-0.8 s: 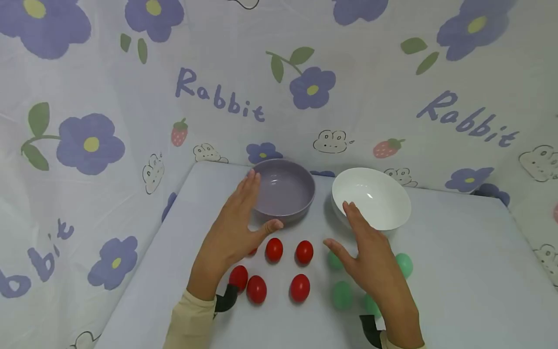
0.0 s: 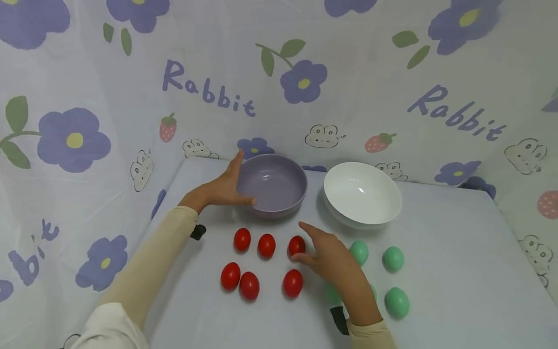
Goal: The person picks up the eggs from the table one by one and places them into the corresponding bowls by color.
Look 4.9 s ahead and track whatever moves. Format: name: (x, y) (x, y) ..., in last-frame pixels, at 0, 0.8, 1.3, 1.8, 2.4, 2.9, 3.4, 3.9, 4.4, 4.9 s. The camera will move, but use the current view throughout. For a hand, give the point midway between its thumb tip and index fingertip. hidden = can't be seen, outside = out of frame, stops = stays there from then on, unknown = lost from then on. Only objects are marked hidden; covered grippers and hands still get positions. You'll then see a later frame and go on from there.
red egg: (296, 246) (292, 244) (269, 174) (255, 173) (257, 179) (259, 183) stops
red egg: (293, 283) (293, 283) (293, 283) (293, 283) (293, 283) (293, 283) (293, 283) (293, 283) (292, 282) (294, 245)
right hand: (300, 235) (292, 238) (274, 178) (261, 175) (264, 179) (270, 168) (293, 184) (293, 247) (293, 274) (293, 239)

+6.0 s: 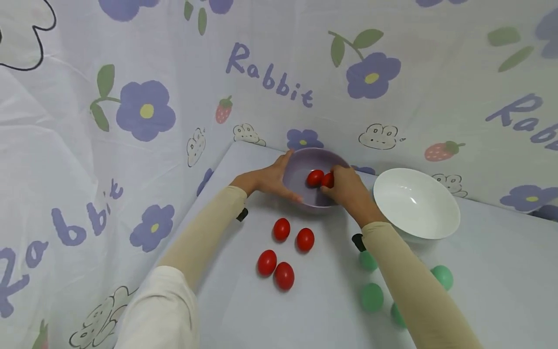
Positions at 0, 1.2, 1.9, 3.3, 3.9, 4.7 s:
red egg: (305, 239) (305, 239) (305, 239) (305, 239) (305, 239) (352, 175)
right hand: (328, 182) (323, 179) (339, 148) (306, 229) (307, 235) (348, 177)

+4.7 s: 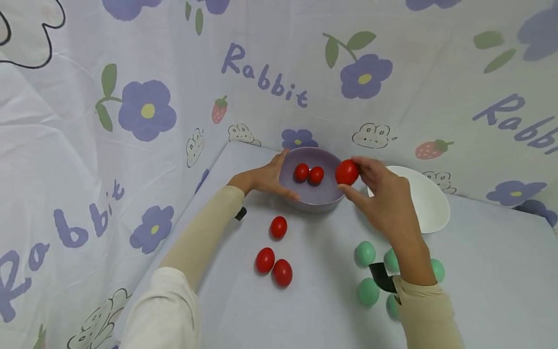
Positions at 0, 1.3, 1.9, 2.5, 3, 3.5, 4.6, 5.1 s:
red egg: (347, 173) (326, 178) (324, 178) (326, 178) stops
right hand: (344, 175) (327, 178) (327, 180) (315, 167) (305, 169) (304, 218) (286, 265) (287, 263)

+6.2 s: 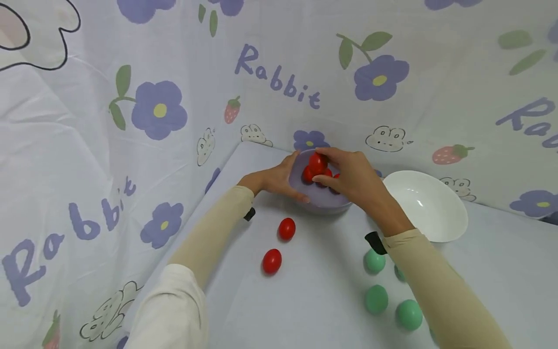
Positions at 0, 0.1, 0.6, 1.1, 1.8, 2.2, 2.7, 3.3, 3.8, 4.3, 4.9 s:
red egg: (318, 164) (314, 164) (301, 178) stops
red egg: (272, 261) (272, 261) (272, 261) (272, 261) (272, 261) (272, 261) (272, 261) (272, 261) (272, 261) (291, 233) (331, 166)
right hand: (317, 168) (315, 168) (301, 184) (300, 185) (307, 167) (307, 154) (292, 208) (276, 252) (276, 253) (293, 228) (329, 169)

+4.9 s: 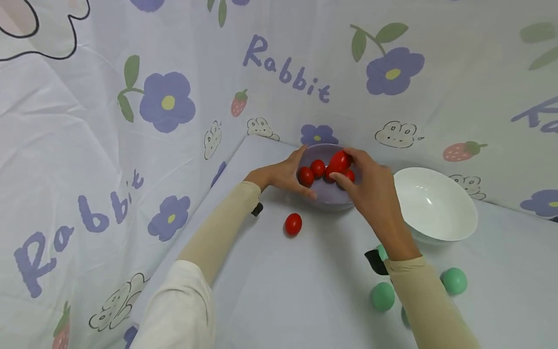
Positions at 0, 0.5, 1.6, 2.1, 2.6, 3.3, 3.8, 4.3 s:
red egg: (340, 162) (320, 171) (319, 181) (322, 181) (328, 184) stops
right hand: (338, 165) (322, 177) (320, 183) (322, 179) (339, 148) (329, 169) (299, 212) (295, 219)

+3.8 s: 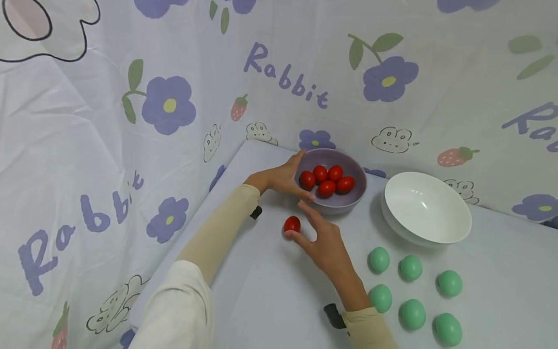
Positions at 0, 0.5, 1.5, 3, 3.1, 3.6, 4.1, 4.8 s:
red egg: (292, 226) (291, 228) (333, 202) (335, 190) (335, 190) (332, 194) (333, 195) (336, 197)
right hand: (298, 215) (293, 223) (331, 200) (334, 191) (335, 191) (335, 191) (334, 189) (405, 156)

